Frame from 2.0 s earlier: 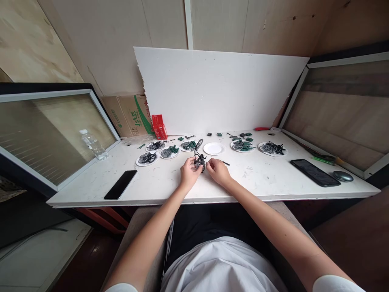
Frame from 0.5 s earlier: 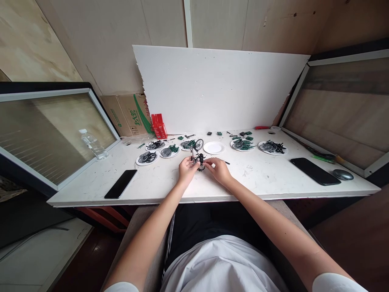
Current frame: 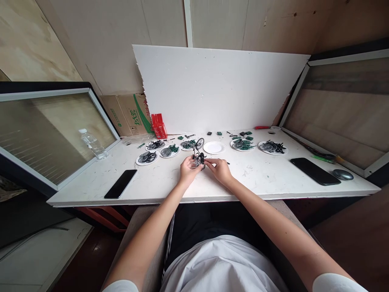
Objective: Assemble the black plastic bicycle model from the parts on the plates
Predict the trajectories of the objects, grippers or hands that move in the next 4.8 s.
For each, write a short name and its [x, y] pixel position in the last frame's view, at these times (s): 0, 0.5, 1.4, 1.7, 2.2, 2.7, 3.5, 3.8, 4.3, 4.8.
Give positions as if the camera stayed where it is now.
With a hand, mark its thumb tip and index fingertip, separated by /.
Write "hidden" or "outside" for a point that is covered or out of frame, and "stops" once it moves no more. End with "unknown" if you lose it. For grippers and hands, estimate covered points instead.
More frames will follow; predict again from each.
right hand: [205, 162]/[203, 161] [205, 162]/[203, 161] [205, 162]/[204, 162] [205, 162]/[204, 162] [205, 163]/[203, 163] [204, 164]/[203, 164] [205, 160]/[206, 170] [205, 161]/[205, 163] [206, 160]/[210, 168] [204, 162]/[208, 168]

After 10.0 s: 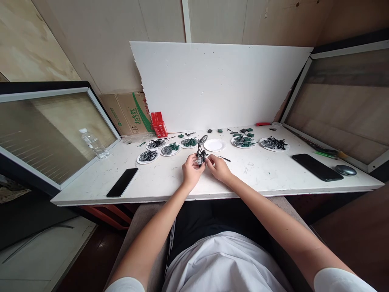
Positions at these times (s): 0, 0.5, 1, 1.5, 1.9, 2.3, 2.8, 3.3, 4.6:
left hand: [205, 164]/[198, 155] [205, 165]/[200, 156] [206, 164]/[201, 155] [211, 167]/[203, 155] [209, 166]/[204, 156] [207, 165]/[204, 156] [207, 165]/[204, 156] [206, 164]/[203, 155] [204, 165]/[206, 159]

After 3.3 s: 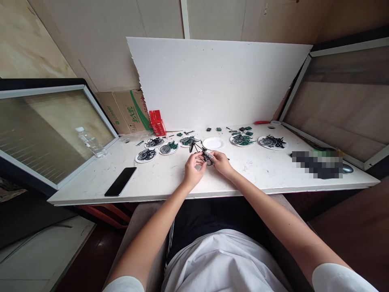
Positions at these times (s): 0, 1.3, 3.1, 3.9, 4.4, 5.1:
black plastic bicycle model: [202, 152] [201, 150] [200, 150] [198, 148] [196, 149] [193, 150]

